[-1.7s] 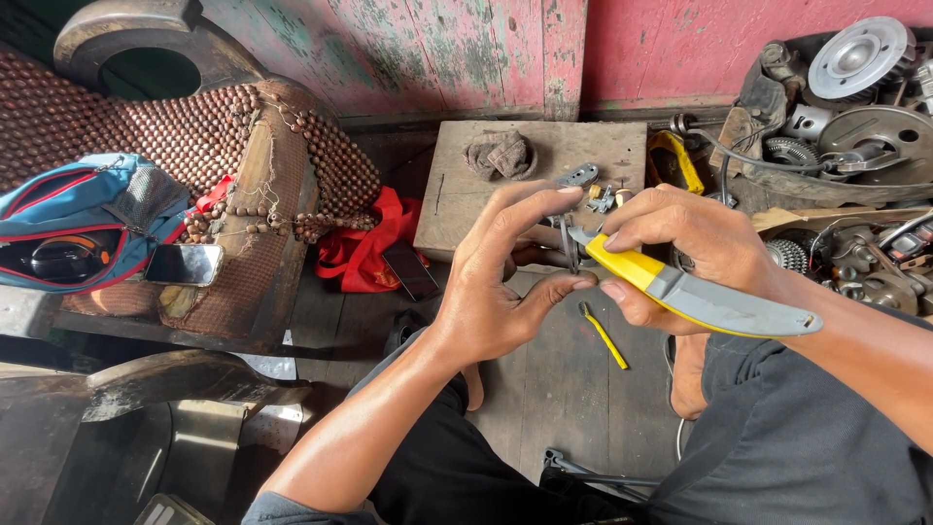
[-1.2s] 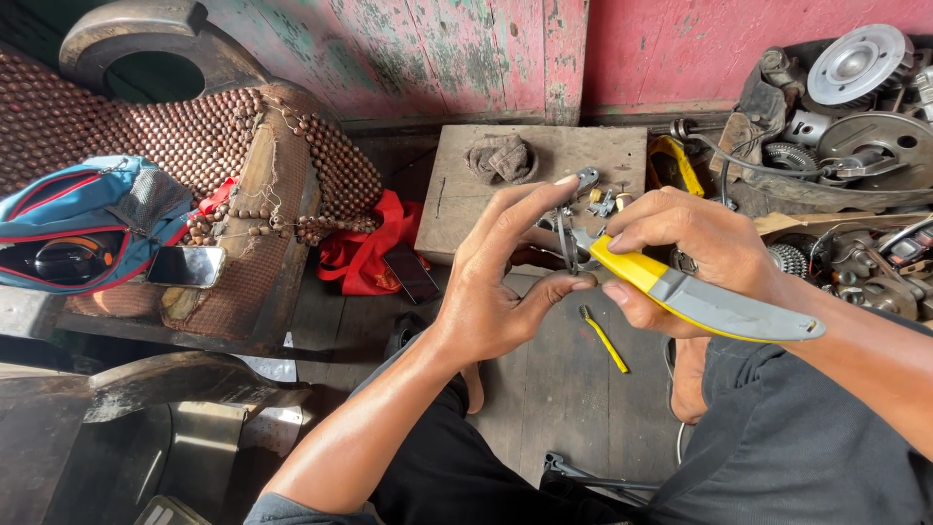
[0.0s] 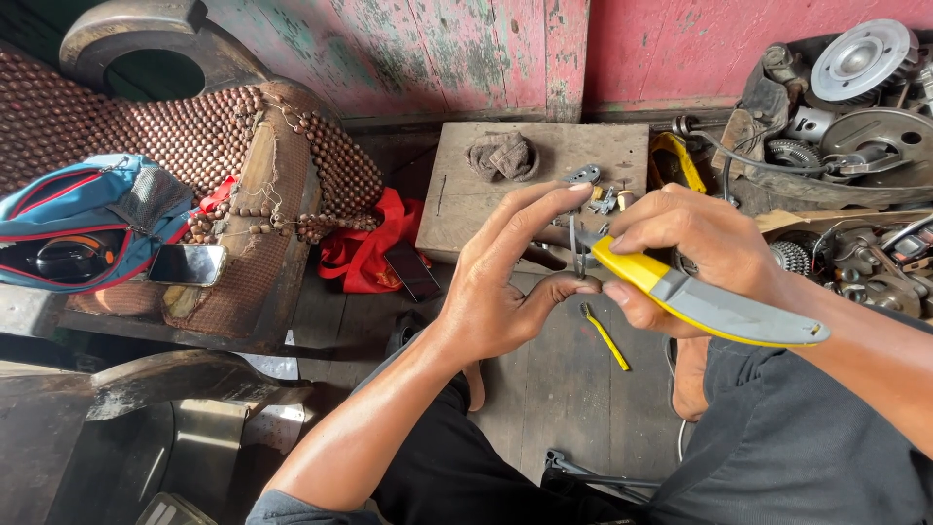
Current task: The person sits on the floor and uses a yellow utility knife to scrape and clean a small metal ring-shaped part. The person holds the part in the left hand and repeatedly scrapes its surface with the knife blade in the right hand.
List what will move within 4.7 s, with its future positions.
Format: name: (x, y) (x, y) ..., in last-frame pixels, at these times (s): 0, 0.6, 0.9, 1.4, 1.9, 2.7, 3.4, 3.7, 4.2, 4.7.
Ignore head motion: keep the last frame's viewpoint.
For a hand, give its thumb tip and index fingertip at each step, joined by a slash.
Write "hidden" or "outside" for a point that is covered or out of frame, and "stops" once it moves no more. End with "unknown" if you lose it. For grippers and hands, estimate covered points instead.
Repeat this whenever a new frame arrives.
yellow and grey utility knife: (694, 299) (705, 302) (692, 301) (693, 294) (698, 302) (702, 304) (710, 300) (716, 275) (715, 272) (748, 268)
left hand: (596, 280)/(579, 195) (597, 281)/(581, 194) (593, 278)/(582, 198) (592, 277)/(578, 195) (590, 277)/(582, 199) (581, 276)/(584, 204) (582, 277)/(582, 204) (586, 279)/(589, 208) (586, 283)/(591, 210) (592, 292)/(598, 213)
right hand: (612, 280)/(619, 246) (620, 283)/(626, 252) (611, 280)/(620, 251) (611, 274)/(621, 241) (614, 281)/(625, 259) (615, 280)/(626, 257) (621, 278)/(637, 247) (630, 267)/(640, 232) (628, 268)/(644, 237) (658, 268)/(667, 221)

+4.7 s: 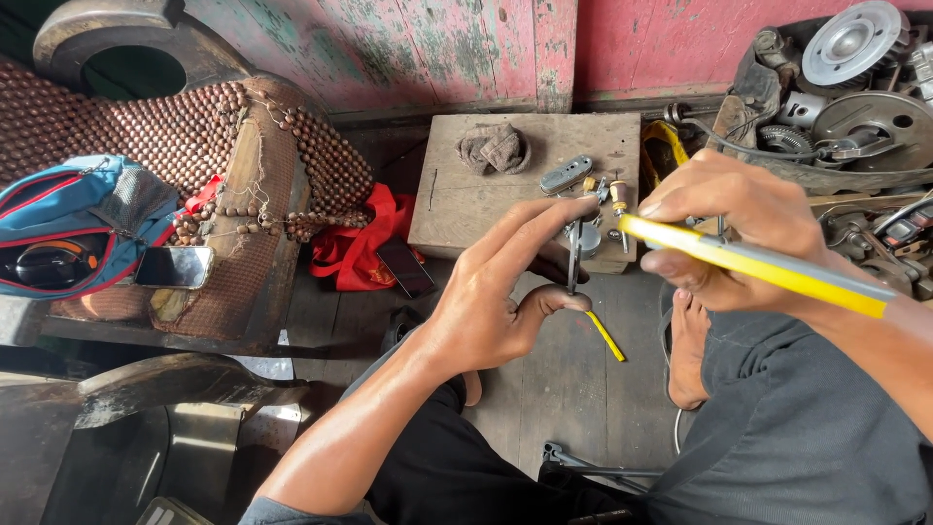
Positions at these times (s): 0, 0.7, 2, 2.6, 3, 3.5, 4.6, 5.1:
yellow and grey utility knife: (741, 261) (763, 269) (768, 276) (757, 279) (748, 289) (720, 309) (622, 416) (528, 470)
small thin metal ring: (574, 255) (594, 248) (614, 259) (607, 262) (603, 270) (584, 296) (495, 441) (404, 507)
left hand: (583, 288)/(588, 208) (614, 288)/(605, 189) (628, 298)/(621, 209) (622, 300)/(611, 209) (618, 315)/(607, 221) (599, 336)/(583, 246) (520, 475)/(487, 394) outside/(390, 462)
right hand: (649, 263)/(658, 215) (649, 253)/(660, 219) (649, 260)/(653, 244) (640, 266)/(646, 243) (633, 268)/(637, 257) (610, 288)/(617, 275) (534, 400)/(536, 389) (441, 461)/(441, 457)

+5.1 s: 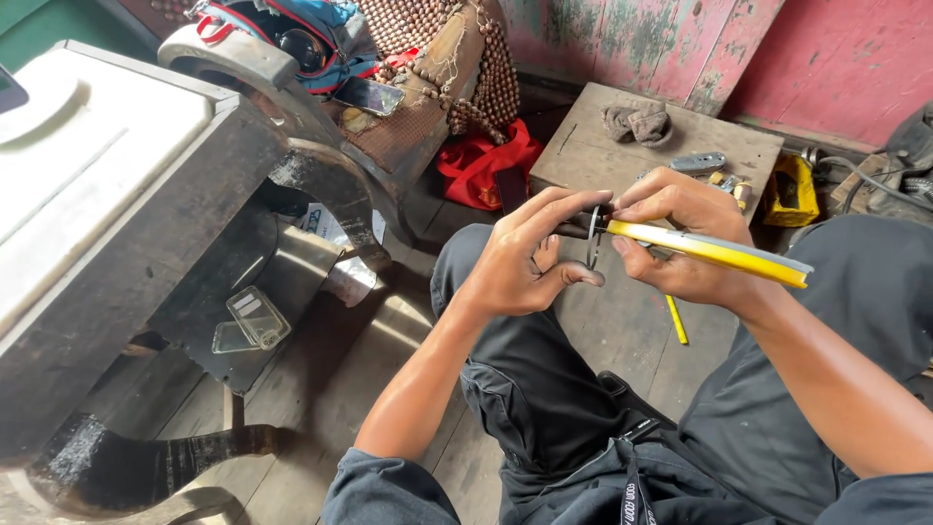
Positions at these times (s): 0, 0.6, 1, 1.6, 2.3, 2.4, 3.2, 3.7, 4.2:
yellow and grey utility knife: (698, 248) (702, 262) (749, 246) (790, 216) (826, 223) (841, 225) (867, 238) (868, 233) (894, 243)
small thin metal ring: (593, 238) (590, 244) (638, 220) (688, 188) (732, 181) (746, 177) (757, 200) (747, 194) (759, 200)
left hand: (606, 277)/(602, 195) (599, 288)/(599, 201) (642, 268)/(650, 180) (689, 232)/(697, 147) (729, 216)/(746, 148) (740, 219)/(759, 147) (754, 238)/(776, 166) (749, 223)/(767, 160) (757, 226)/(774, 166)
right hand: (615, 235)/(625, 223) (616, 241)/(626, 230) (662, 223)/(671, 210) (706, 195)/(720, 180) (737, 196)/(751, 183) (750, 200)/(767, 185) (783, 215)/(790, 201) (784, 208)/(786, 195) (805, 212)/(807, 202)

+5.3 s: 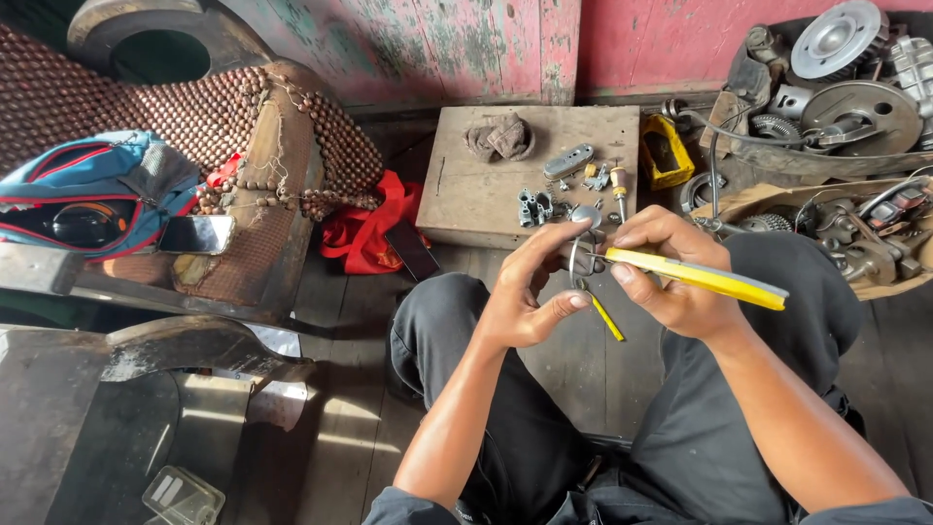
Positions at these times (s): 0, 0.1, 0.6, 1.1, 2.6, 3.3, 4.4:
yellow and grey utility knife: (690, 274) (694, 274) (699, 284) (700, 295) (695, 265) (695, 269) (689, 278)
small thin metal ring: (582, 262) (584, 260) (597, 267) (598, 277) (599, 242) (595, 252) (593, 257)
left hand: (588, 297)/(584, 223) (592, 294)/(588, 220) (600, 308)/(594, 221) (602, 322)/(590, 229) (597, 276)/(602, 207) (605, 291)/(589, 205) (594, 302)/(559, 191)
right hand: (618, 263)/(624, 246) (617, 263)/(627, 245) (622, 269)/(632, 256) (621, 278)/(630, 263) (628, 251)/(632, 234) (630, 254)/(641, 232) (617, 267)/(623, 249)

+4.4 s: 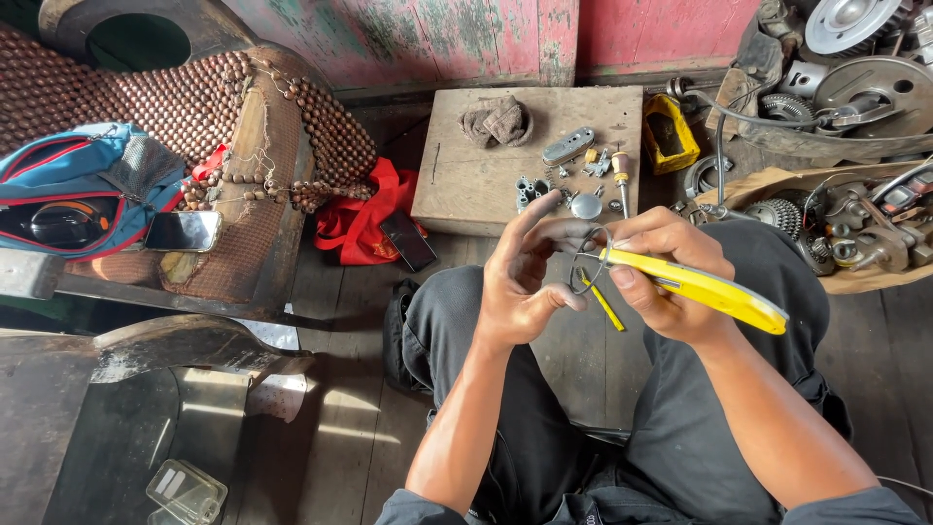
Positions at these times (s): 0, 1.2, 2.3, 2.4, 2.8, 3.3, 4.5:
yellow and grey utility knife: (691, 283) (686, 305) (689, 308) stops
small thin metal ring: (589, 261) (574, 266) (566, 256) (567, 255) (587, 268) stops
left hand: (589, 309)/(553, 189) (561, 313)/(545, 203) (541, 303)/(550, 198) (542, 304)/(553, 198) (565, 307)/(572, 200) (571, 304)/(570, 201) (563, 306)/(580, 205)

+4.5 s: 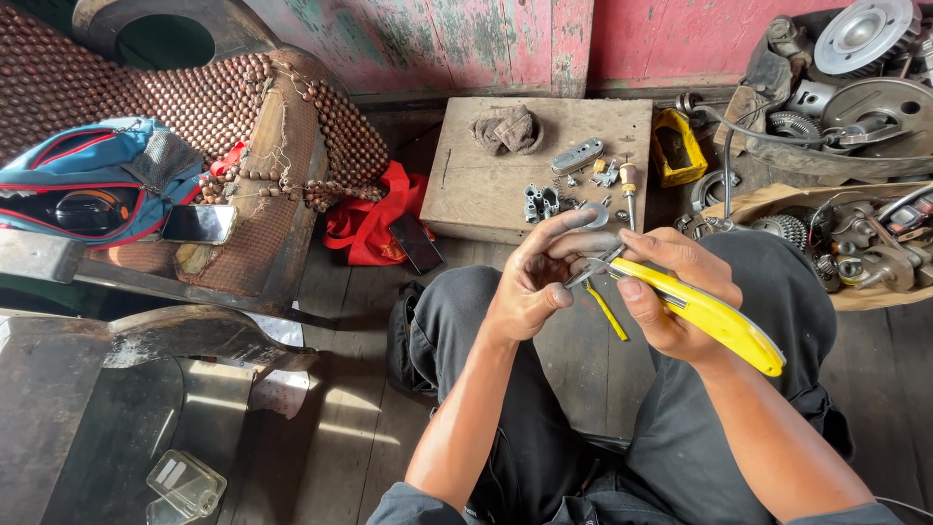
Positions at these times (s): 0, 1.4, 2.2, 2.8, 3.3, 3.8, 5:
yellow and grey utility knife: (694, 306) (686, 318) (673, 328) stops
left hand: (566, 305)/(586, 209) (566, 311)/(562, 220) (566, 315)/(562, 222) (564, 316)/(562, 220) (563, 321)/(565, 223) stops
right hand: (623, 275)/(624, 239) (622, 288)/(636, 273) (614, 288)/(627, 285) (608, 292)/(623, 290) (610, 294)/(622, 280) (611, 292)/(621, 279) (614, 295)/(628, 268)

